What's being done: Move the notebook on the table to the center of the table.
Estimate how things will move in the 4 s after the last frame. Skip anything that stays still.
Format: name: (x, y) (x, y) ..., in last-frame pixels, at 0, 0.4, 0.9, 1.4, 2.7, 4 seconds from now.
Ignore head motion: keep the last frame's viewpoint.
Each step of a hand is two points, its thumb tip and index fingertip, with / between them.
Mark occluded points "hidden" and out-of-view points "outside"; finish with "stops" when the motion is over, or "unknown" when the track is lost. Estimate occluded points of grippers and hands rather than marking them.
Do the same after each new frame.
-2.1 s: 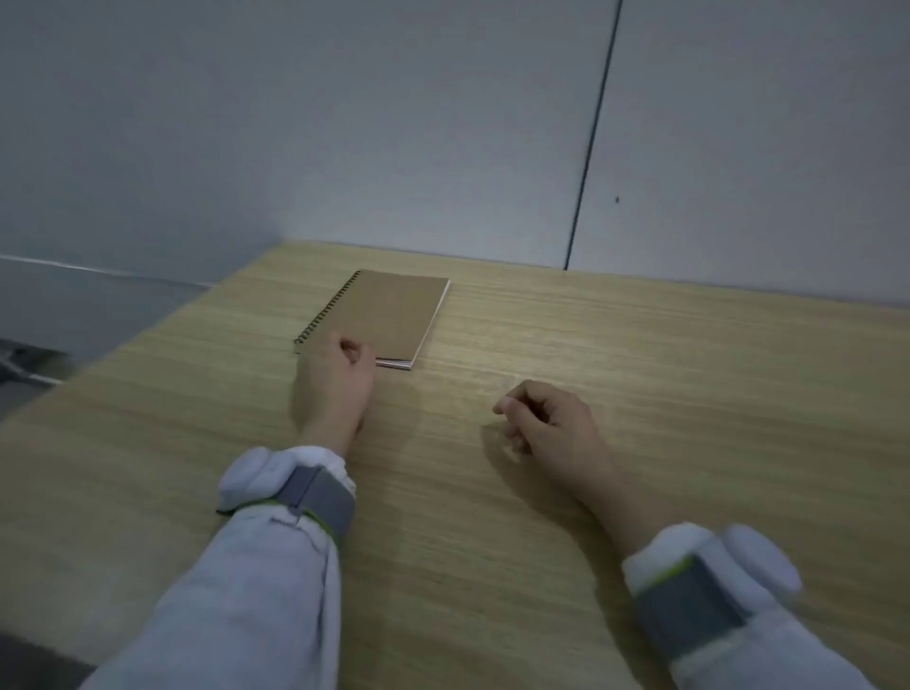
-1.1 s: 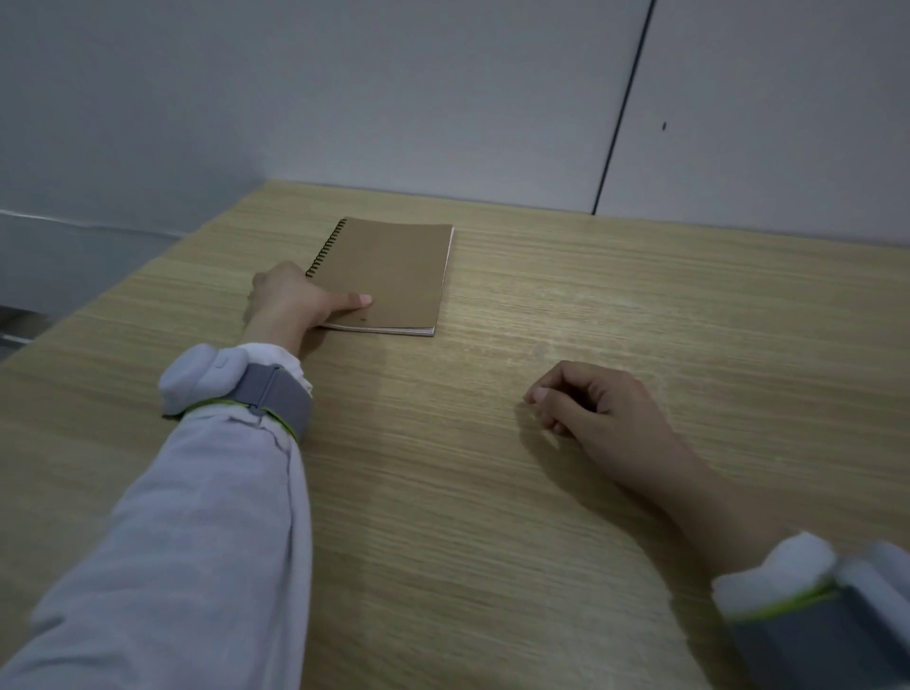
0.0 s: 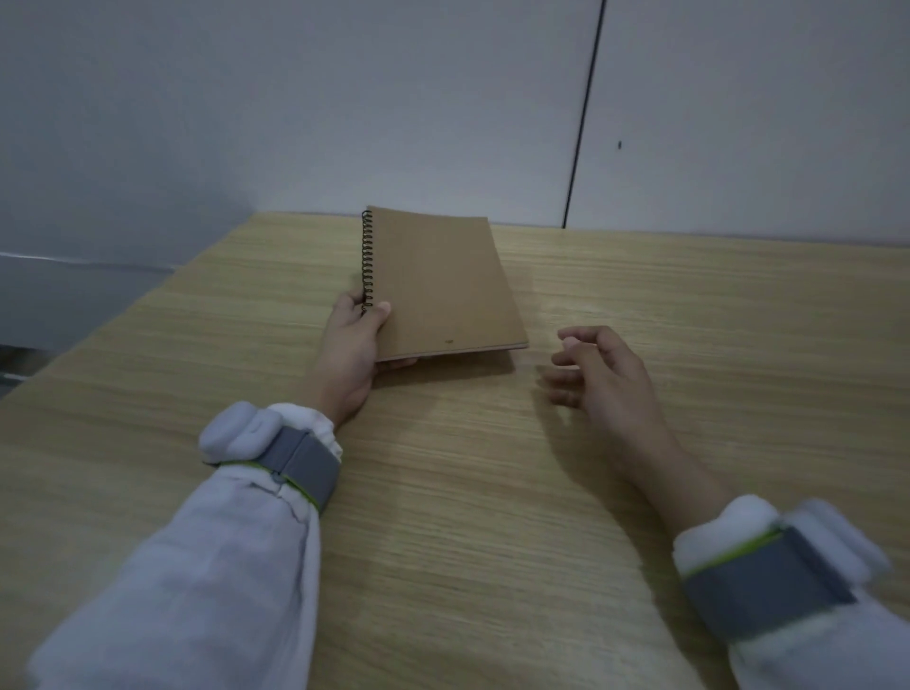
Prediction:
brown spiral notebook: (438, 282) (512, 321) (560, 367) (609, 375) outside outside
left hand: (386, 302)/(382, 289) (451, 329)/(451, 315) (495, 366)/(508, 350) (514, 351)/(552, 372) (835, 507)/(854, 521) outside
right hand: (567, 337)/(557, 337) (604, 325)/(584, 327) (637, 324)/(630, 321) (704, 336)/(697, 328) outside outside

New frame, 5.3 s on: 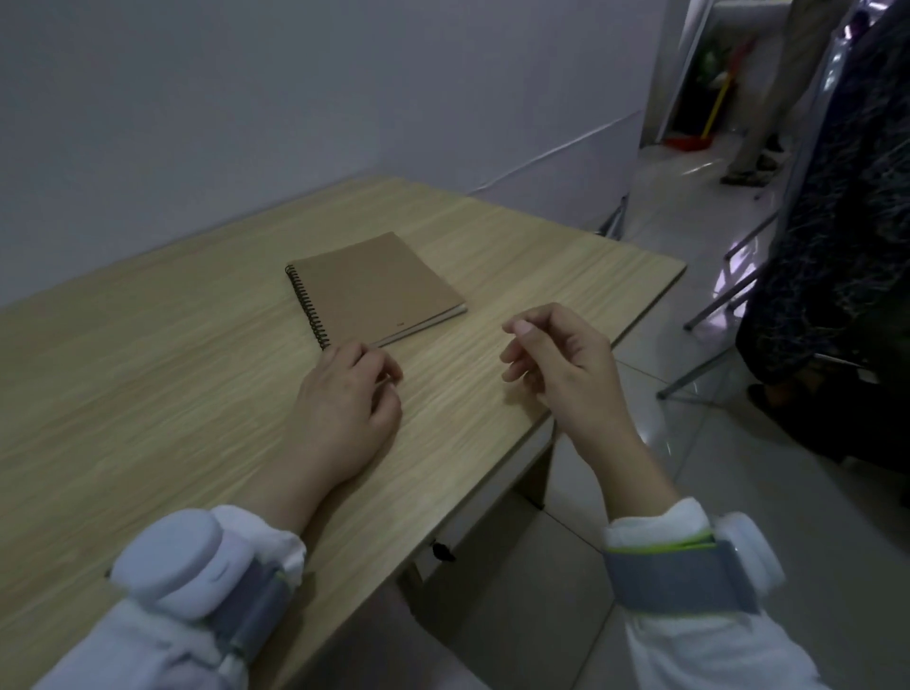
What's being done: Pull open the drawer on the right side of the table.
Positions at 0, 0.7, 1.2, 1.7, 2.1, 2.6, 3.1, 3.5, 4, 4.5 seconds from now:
white desk drawer: hidden hidden hidden hidden hidden hidden hidden (520, 460) (560, 443) (582, 463)
right hand: (516, 324)/(502, 332) (579, 421)/(568, 436) (520, 420)/(504, 434) (488, 412)/(475, 414) (498, 407)/(494, 409) (507, 406)/(500, 412) (539, 405)/(520, 414) (561, 409)/(545, 423) (612, 437)/(597, 461) (660, 488)/(641, 499)

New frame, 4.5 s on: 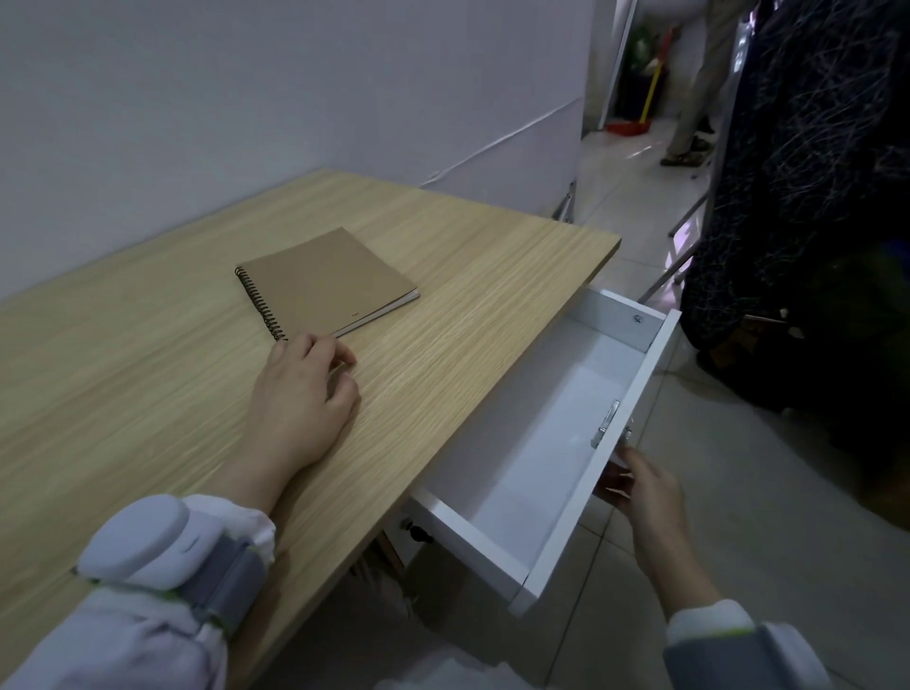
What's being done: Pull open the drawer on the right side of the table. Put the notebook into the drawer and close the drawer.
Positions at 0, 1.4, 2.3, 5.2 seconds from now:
brown spiral notebook: (324, 285) (324, 285) (371, 285) (619, 413)
white desk drawer: (540, 431) (542, 442) (529, 443) (530, 507)
left hand: (344, 369)/(347, 357) (303, 304)/(234, 332) (370, 304)/(309, 306) (517, 408)/(523, 399)
right hand: (612, 445)/(595, 457) (632, 447)/(614, 462) (622, 449)/(603, 458) (608, 454)/(602, 457)

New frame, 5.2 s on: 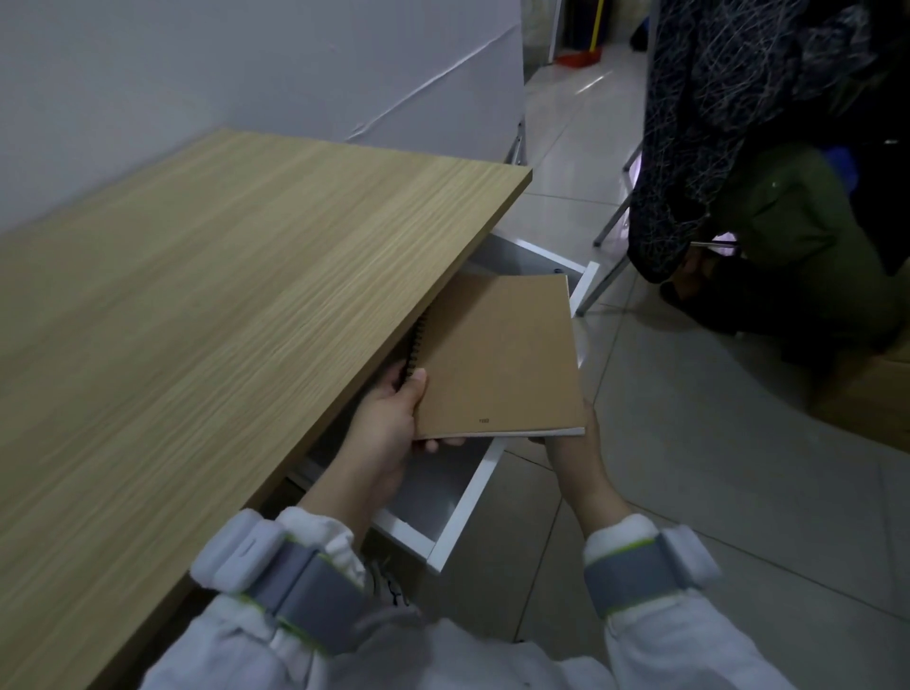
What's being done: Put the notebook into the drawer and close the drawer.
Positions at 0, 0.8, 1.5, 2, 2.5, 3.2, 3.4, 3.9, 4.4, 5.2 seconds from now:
brown spiral notebook: (498, 356) (445, 344) (450, 353) (463, 360) (466, 367) (466, 367) (466, 367) (466, 367) (466, 367) (442, 343)
white desk drawer: (458, 462) (467, 408) (471, 393) (467, 396) (467, 395) (472, 399) (470, 400) (458, 403) (458, 401) (457, 379)
left hand: (422, 365)/(427, 355) (391, 375)/(394, 369) (431, 378)/(428, 384) (443, 402)/(455, 402) (442, 407)/(423, 411) (473, 323)/(485, 327) (448, 308)/(449, 305) (287, 352)/(283, 328) (276, 353)/(275, 326) (271, 346)/(272, 326)
right hand: (533, 399)/(526, 403) (548, 396)/(534, 405) (547, 394)/(533, 402) (547, 395)/(531, 402) (548, 395)/(533, 403) (546, 400)/(530, 419) (542, 395)/(524, 421) (542, 395)/(529, 426) (541, 395)/(530, 425) (528, 356)/(508, 384)

